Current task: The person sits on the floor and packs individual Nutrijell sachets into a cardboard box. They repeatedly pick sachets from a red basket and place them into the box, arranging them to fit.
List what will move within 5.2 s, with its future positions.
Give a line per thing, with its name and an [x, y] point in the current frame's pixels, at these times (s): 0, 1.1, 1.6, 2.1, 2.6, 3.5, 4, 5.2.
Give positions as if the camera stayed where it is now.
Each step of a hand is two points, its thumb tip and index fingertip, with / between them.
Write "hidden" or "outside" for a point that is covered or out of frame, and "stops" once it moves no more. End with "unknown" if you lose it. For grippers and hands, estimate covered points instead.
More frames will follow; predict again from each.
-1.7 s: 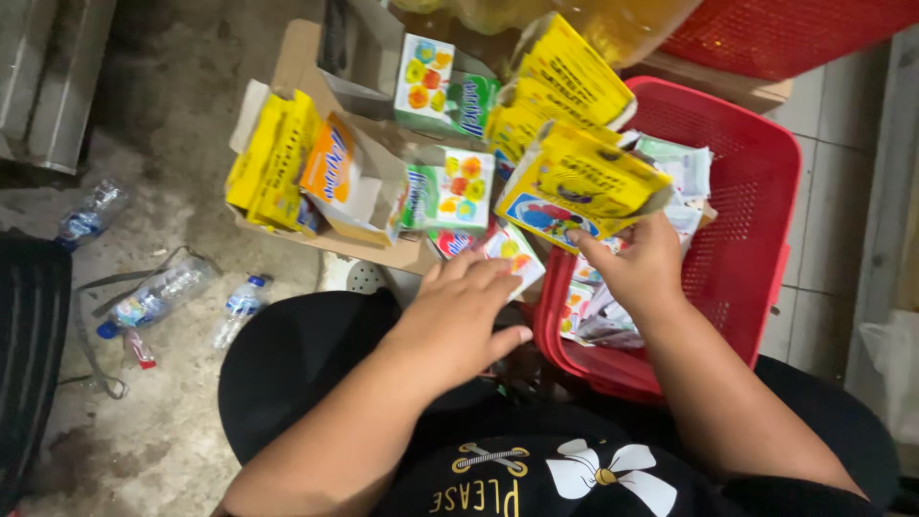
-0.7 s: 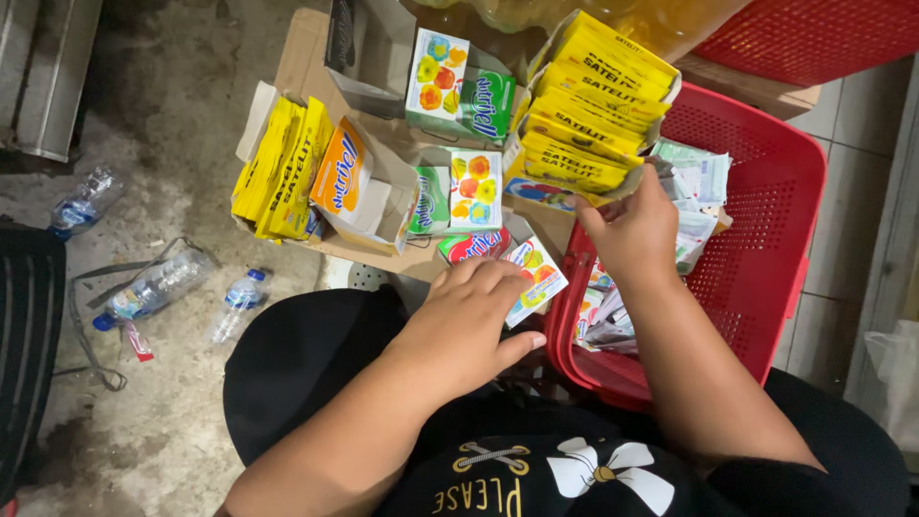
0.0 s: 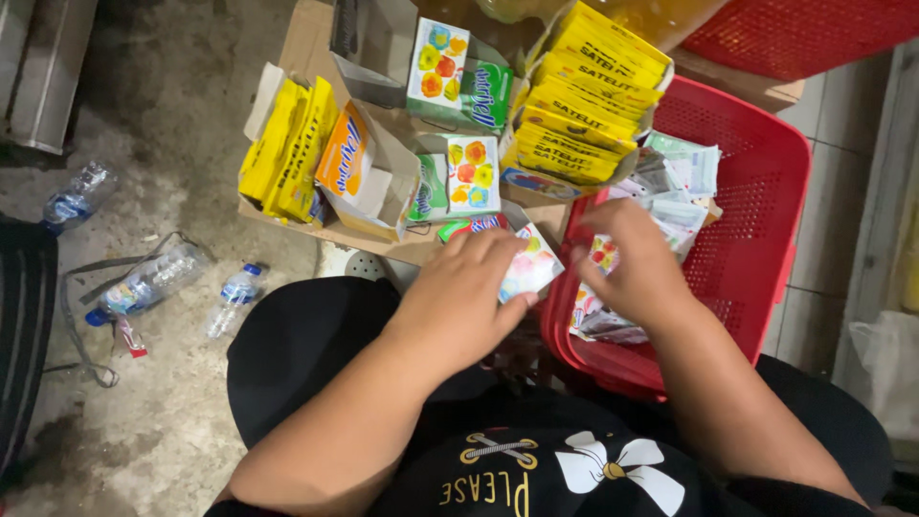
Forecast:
green and pink Nutrijell box: [505, 251] [634, 221] [601, 208] [610, 201] [617, 201] [617, 197] [586, 178] [600, 197]
green and pink Nutrijell box: [587, 304] [587, 304] [587, 304] [587, 304] [560, 302] [670, 268] [776, 235] [543, 214]
left hand: [529, 299]/[520, 239] [612, 271]/[604, 211] [584, 260]/[574, 184] [586, 250]/[583, 183] [590, 255]/[584, 177] [593, 252]/[585, 170] [565, 219]/[541, 134] [608, 281]/[567, 178]
right hand: [573, 256]/[584, 221] [641, 279]/[690, 237] [582, 328]/[580, 306] [607, 316]/[613, 286] [535, 309]/[530, 279] [597, 280]/[604, 233] [726, 235]/[721, 186] [604, 272]/[626, 208]

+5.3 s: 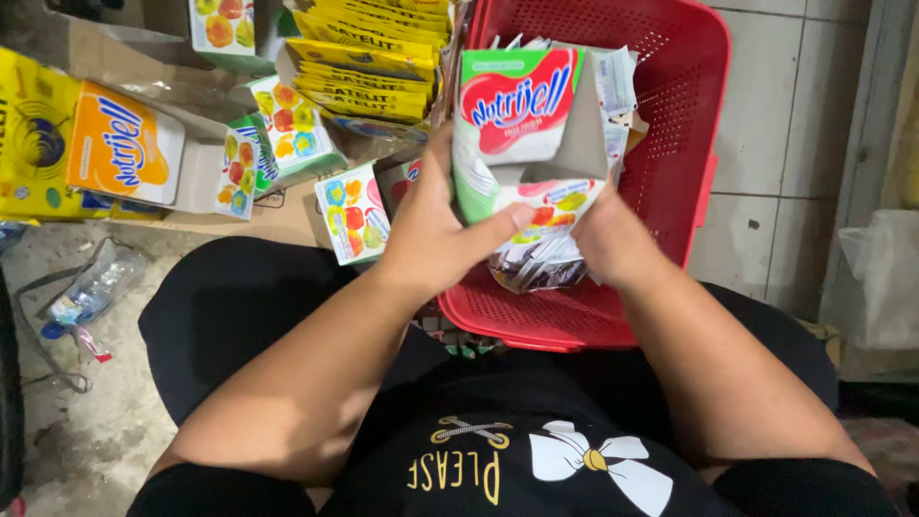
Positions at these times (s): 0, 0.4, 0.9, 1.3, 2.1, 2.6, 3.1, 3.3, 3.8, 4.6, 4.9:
green and pink Nutrijell box: [528, 146] [505, 123] [478, 111] [474, 110] [485, 118] [559, 206] [563, 261] [560, 262] [557, 255] [465, 133] [458, 128]
orange Nutrijell box: hidden hidden hidden [617, 132] [614, 95] [701, 39] outside outside outside stops
left hand: [524, 215]/[474, 117] [498, 207]/[465, 106] [476, 197]/[443, 103] [469, 195]/[443, 99] [482, 197]/[459, 109] [531, 285]/[513, 158] [536, 327]/[536, 214] [534, 325]/[533, 219] [530, 321]/[528, 209] [472, 228]/[442, 135] [467, 230]/[437, 137]
right hand: [563, 212]/[555, 151] [512, 214]/[504, 192] [576, 150]/[580, 128] [553, 194]/[548, 168] [598, 146]/[627, 71] [669, 115]/[737, 43] [602, 33]/[631, 6] [528, 8]/outside [620, 31]/outside [584, 227]/[552, 202] [560, 286]/[540, 236]

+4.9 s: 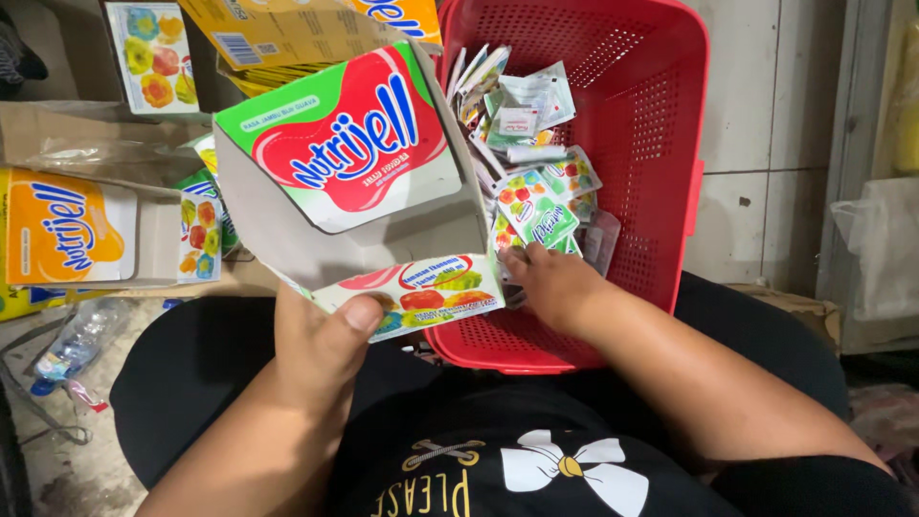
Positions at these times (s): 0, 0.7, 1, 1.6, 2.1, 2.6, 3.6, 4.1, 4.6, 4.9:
green and pink Nutrijell box: [362, 194] [390, 203] [411, 194] [490, 197] [517, 232] [516, 253] [461, 215] [453, 215] [502, 252] [513, 258]
pink Nutrijell sachet: hidden hidden hidden [671, 129] [632, 107] [524, 213] [456, 191] [444, 189] [501, 227] [508, 227]
pink Nutrijell sachet: hidden hidden hidden hidden hidden hidden hidden hidden [666, 126] [630, 181]
left hand: [366, 308]/[354, 195] [391, 304]/[370, 195] [408, 291]/[364, 178] [481, 258]/[445, 164] [505, 281]/[479, 190] [504, 294]/[482, 208] [448, 275]/[422, 178] [434, 275]/[406, 173] [486, 301]/[464, 211] [496, 305]/[472, 212]
right hand: [532, 300]/[509, 251] [565, 184]/[562, 155] [475, 250]/[462, 226] [719, 130]/[710, 102] [628, 159]/[631, 103] [560, 211]/[563, 178] [456, 223]/[437, 208] [505, 213]/[498, 181] [671, 166]/[775, 36] [639, 202]/[710, 99]

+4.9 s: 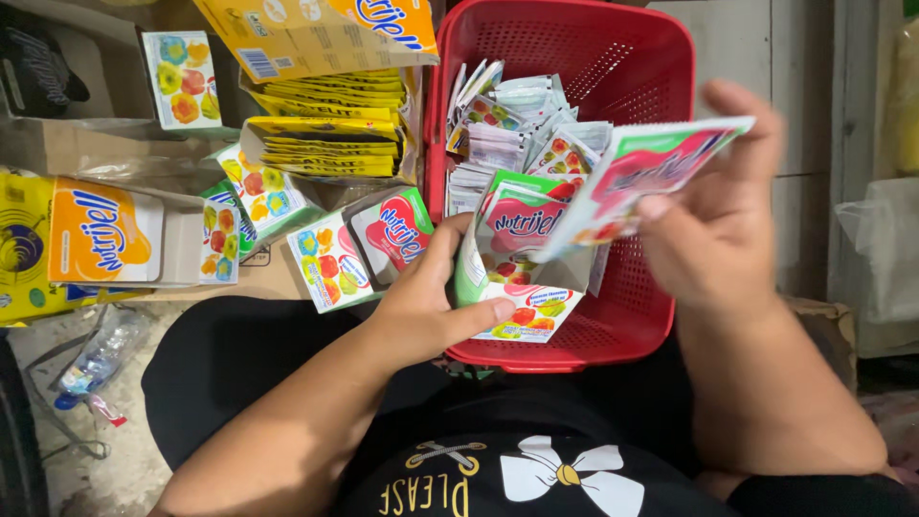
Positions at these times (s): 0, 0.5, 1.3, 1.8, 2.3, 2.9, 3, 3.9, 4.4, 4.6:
green and pink Nutrijell box: [526, 263] [517, 262] [433, 195] [434, 202] [427, 198] [504, 253] [519, 266] [527, 265] [496, 240] [448, 207]
pink Nutrijell sachet: [520, 233] [489, 198] [423, 122] [421, 126] [413, 121] hidden hidden hidden hidden hidden
pink Nutrijell sachet: [639, 184] [540, 191] [432, 179] [431, 186] [421, 180] [504, 232] [524, 245] [511, 216] hidden hidden
pink Nutrijell sachet: hidden hidden hidden hidden hidden [714, 118] [706, 125] [548, 251] [507, 223] [461, 193]
left hand: [509, 309]/[484, 219] [504, 299]/[483, 215] [433, 261]/[392, 156] [429, 272]/[383, 167] [420, 265]/[378, 160] [493, 298]/[468, 218] [506, 313]/[482, 235] [514, 314]/[491, 228] [482, 293]/[456, 198] [441, 272]/[410, 169]
right hand: [648, 204]/[715, 101] [558, 223]/[572, 185] [542, 198]/[543, 167] [465, 247]/[456, 224] [550, 226]/[553, 214] [710, 178]/[768, 155] [719, 174]/[816, 127] [588, 226]/[607, 206] [603, 219]/[623, 194] [550, 205]/[553, 180]

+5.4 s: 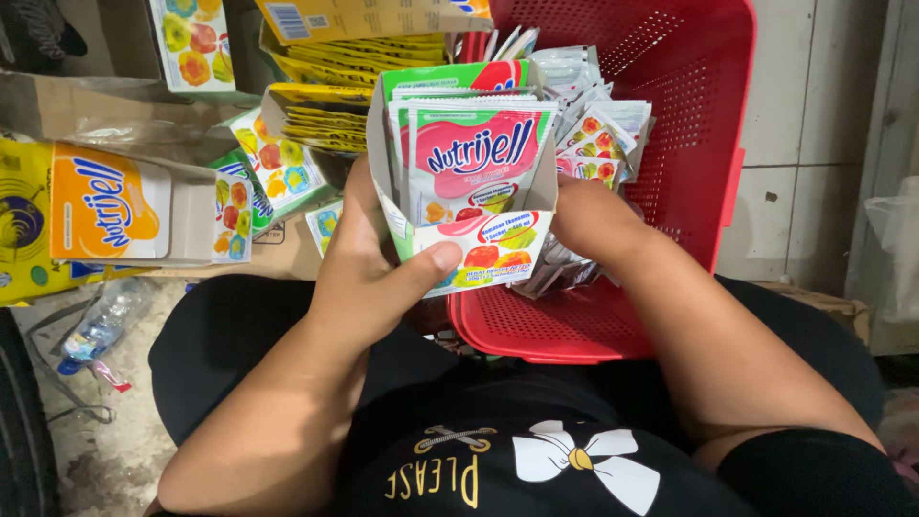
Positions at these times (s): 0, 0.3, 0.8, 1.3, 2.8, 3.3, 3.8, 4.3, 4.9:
green and pink Nutrijell box: [464, 180] [463, 178] [465, 180] [505, 207] [443, 166] [486, 203] [518, 222] [530, 229] [526, 220]
pink Nutrijell sachet: [475, 162] [474, 161] [475, 160] [513, 188] hidden hidden hidden hidden hidden
pink Nutrijell sachet: hidden hidden [580, 207] [656, 293] [452, 147] [494, 177] [527, 187] [538, 197] [539, 174]
pink Nutrijell sachet: hidden hidden hidden hidden hidden [724, 88] [586, 241] [554, 227] [528, 224]
left hand: [453, 251]/[414, 137] [451, 249]/[410, 140] [450, 247]/[411, 143] [489, 263]/[459, 166] [437, 241]/[396, 132] [476, 260]/[441, 165] [507, 282]/[476, 184] [515, 283]/[492, 194] [511, 284]/[481, 175]
right hand: [542, 212]/[533, 197] [565, 215]/[567, 200] [576, 201]/[588, 154] [685, 247]/[668, 243] [502, 214]/[512, 168] [688, 170]/[667, 131] [560, 241]/[560, 203] [587, 230]/[598, 220] [580, 218]/[594, 215]

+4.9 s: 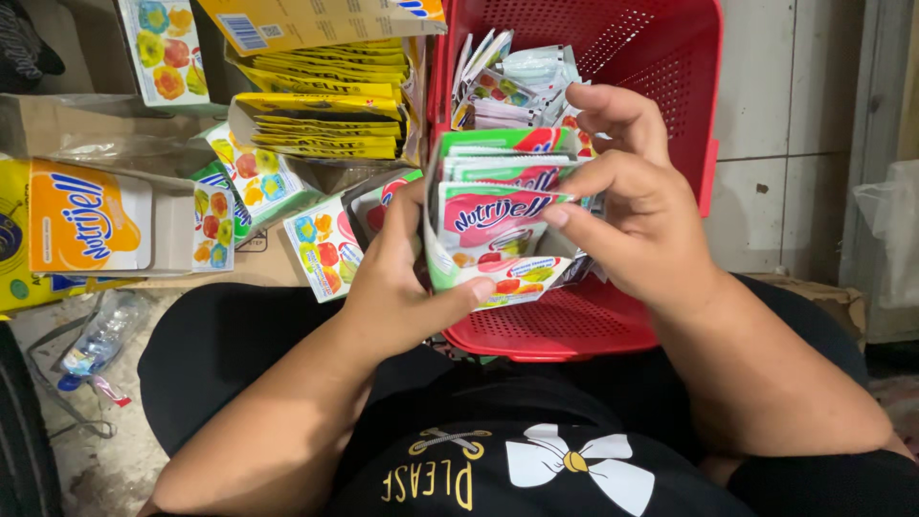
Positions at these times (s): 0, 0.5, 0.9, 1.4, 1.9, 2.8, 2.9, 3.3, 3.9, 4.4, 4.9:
green and pink Nutrijell box: [500, 223] [459, 196] [454, 191] [446, 187] [447, 185] [434, 177] [433, 178] [420, 173] [445, 162] [455, 179] [460, 183]
pink Nutrijell sachet: [510, 177] [466, 132] [458, 129] [450, 123] [453, 123] [435, 113] [434, 114] [419, 106] [446, 81] [456, 106] [462, 116]
pink Nutrijell sachet: [500, 227] [472, 190] [467, 186] [459, 182] [463, 182] [449, 173] [446, 174] [433, 168] [458, 143] [465, 161] [472, 171]
pink Nutrijell sachet: hidden hidden hidden hidden [555, 269] [559, 224] [559, 224] [559, 224] [529, 251] hidden hidden
left hand: [487, 287]/[453, 180] [451, 265]/[408, 157] [443, 268]/[398, 157] [443, 263]/[392, 159] [442, 266]/[391, 157] [435, 257]/[381, 159] [434, 257]/[381, 160] [425, 253]/[368, 153] [442, 227]/[392, 133] [449, 243]/[405, 156] [451, 252]/[409, 159]
right hand: [550, 219]/[563, 216] [470, 259]/[458, 240] [525, 248]/[512, 212] [566, 242]/[537, 229] [585, 257]/[566, 245] [492, 131]/[426, 148] [477, 147]/[425, 157] [486, 187]/[478, 165] [587, 226]/[566, 216] [560, 219]/[549, 194] [462, 235]/[445, 211]

